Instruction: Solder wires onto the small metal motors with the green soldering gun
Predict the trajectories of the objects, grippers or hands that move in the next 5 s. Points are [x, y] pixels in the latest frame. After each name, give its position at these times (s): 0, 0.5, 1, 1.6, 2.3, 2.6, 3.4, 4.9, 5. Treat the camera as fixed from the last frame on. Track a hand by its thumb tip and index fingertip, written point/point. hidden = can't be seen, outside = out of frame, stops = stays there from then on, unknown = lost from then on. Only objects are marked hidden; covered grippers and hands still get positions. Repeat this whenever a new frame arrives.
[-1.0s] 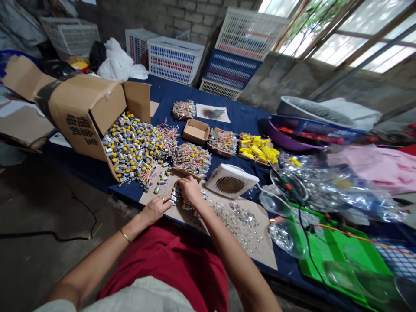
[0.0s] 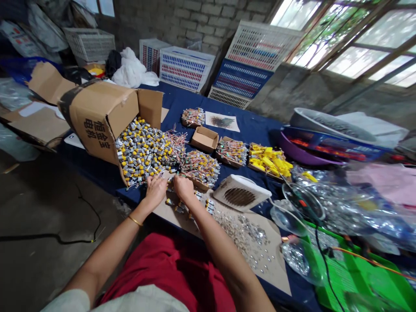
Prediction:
left hand: [167, 184]/[168, 185] [172, 179]/[173, 181] [174, 179]/[173, 182] [170, 192]/[169, 193] [173, 187]/[174, 184] [175, 182]/[177, 183] [172, 174]/[173, 175] [164, 202]/[163, 201] [164, 201]/[162, 202]
right hand: [176, 180]/[176, 181] [179, 183]/[175, 180] [183, 184]/[180, 182] [184, 186]/[180, 190] [171, 195]/[173, 196] [170, 202]/[172, 204] [184, 186]/[180, 187] [170, 201]/[170, 200] [170, 200]/[170, 200]

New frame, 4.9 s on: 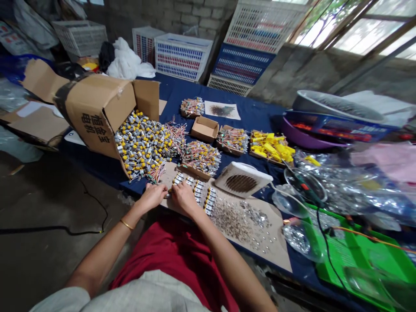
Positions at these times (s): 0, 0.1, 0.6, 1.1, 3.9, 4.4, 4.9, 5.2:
green soldering gun: hidden hidden hidden hidden hidden hidden [346, 288] [302, 257]
small bunch of thin wires: hidden hidden hidden hidden hidden hidden [141, 167] [204, 209]
left hand: [167, 192]/[167, 192] [167, 191]/[165, 193] [167, 201]/[169, 200] [169, 194]/[176, 190] [179, 182]/[179, 175] [159, 181]/[156, 181] [143, 163]/[143, 167] [206, 203]/[204, 205]
right hand: [173, 192]/[173, 191] [173, 191]/[173, 191] [177, 189]/[177, 191] [192, 202]/[191, 202] unknown

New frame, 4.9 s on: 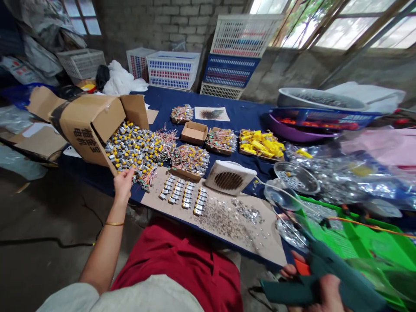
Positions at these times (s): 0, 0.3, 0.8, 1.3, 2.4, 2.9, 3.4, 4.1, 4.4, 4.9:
green soldering gun: [328, 273] [284, 245] [283, 251] [290, 258] [296, 275] [290, 271] [302, 292] outside outside [313, 309]
small bunch of thin wires: [132, 172] [190, 206] [225, 247] [234, 256] [240, 261] [238, 262] [242, 267] [235, 256] [238, 259] [236, 254]
left hand: [133, 168]/[134, 171] [191, 199]/[191, 203] [224, 242]/[222, 246] [229, 252]/[227, 259] [231, 262]/[231, 267] [234, 262]/[232, 270] [240, 273]/[242, 262] [233, 246]/[232, 246] [237, 245]/[234, 248] [240, 236]/[237, 242]
right hand: [325, 274]/[337, 270] [311, 261]/[288, 246] [305, 257]/[278, 236] [312, 265]/[283, 241] [316, 284]/[284, 256] [310, 279]/[276, 253] unknown

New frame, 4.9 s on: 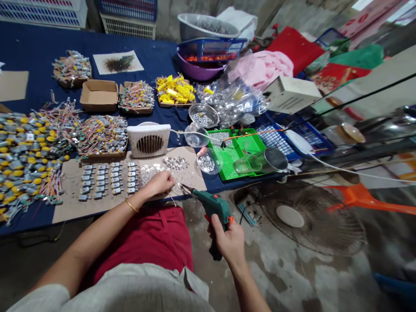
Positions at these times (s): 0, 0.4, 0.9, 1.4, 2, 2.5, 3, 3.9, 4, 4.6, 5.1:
green soldering gun: [215, 208] [212, 205] [212, 205] [210, 204] [200, 205] [211, 206] [211, 206] [192, 204] [195, 206] [196, 208] [205, 210]
small bunch of thin wires: [173, 198] [173, 197] [172, 197] [172, 198] [172, 197] [172, 197] [172, 197] [165, 205] [168, 206] [174, 211] [172, 214]
left hand: [173, 183]/[172, 188] [172, 183]/[171, 188] [173, 182]/[170, 188] [172, 183]/[170, 188] [173, 184]/[170, 188] [173, 184]/[171, 188] [172, 184]/[171, 189] [158, 201]/[158, 197] [161, 203]/[160, 199] [168, 210]/[169, 207] [168, 211]/[168, 212]
right hand: [211, 213]/[211, 228] [209, 210]/[211, 223] [208, 210]/[208, 219] [205, 209]/[204, 213] [195, 212]/[195, 208] [205, 212]/[207, 219] [205, 212]/[207, 219] [204, 203]/[190, 197] [206, 207]/[191, 198] [206, 212]/[188, 203] [215, 213]/[199, 201]

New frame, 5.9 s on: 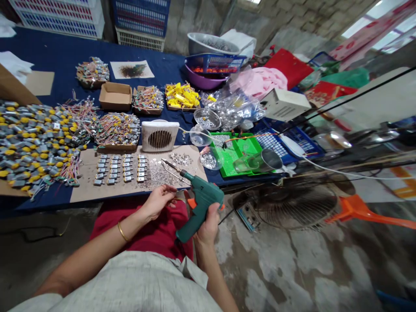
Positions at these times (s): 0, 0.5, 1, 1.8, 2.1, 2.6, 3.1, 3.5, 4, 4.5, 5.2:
green soldering gun: [203, 199] [204, 193] [205, 195] [211, 194] [212, 194] [212, 200] [210, 198] [209, 196] [207, 196] [212, 199] [214, 201]
small bunch of thin wires: [180, 191] [180, 199] [178, 203] [180, 204] [178, 197] [177, 192] stops
left hand: [179, 193]/[176, 191] [177, 197]/[176, 200] [178, 190]/[175, 195] [179, 196]/[180, 199] [173, 185]/[173, 189] stops

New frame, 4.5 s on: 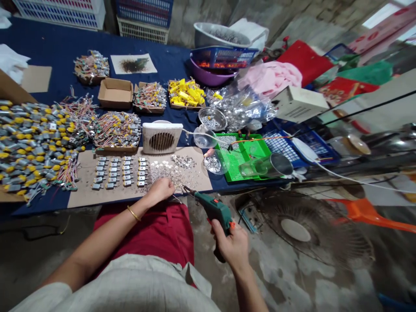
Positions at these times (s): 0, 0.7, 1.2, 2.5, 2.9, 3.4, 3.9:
green soldering gun: [216, 210] [219, 211] [223, 211] [183, 185] [184, 192] [190, 193] [185, 196]
small bunch of thin wires: [177, 198] [178, 199] [177, 197] [153, 195] [137, 195] [139, 196] [141, 198]
left hand: [172, 188]/[172, 193] [172, 189]/[172, 193] [174, 190]/[172, 192] [148, 192]/[149, 194] [138, 189]/[138, 194] [134, 192]/[137, 191] [134, 189]/[138, 189]
right hand: [212, 218]/[211, 223] [216, 219]/[217, 231] [221, 219]/[219, 232] [192, 184]/[180, 187] [189, 191]/[183, 202] [192, 193]/[189, 207] [185, 201]/[186, 215]

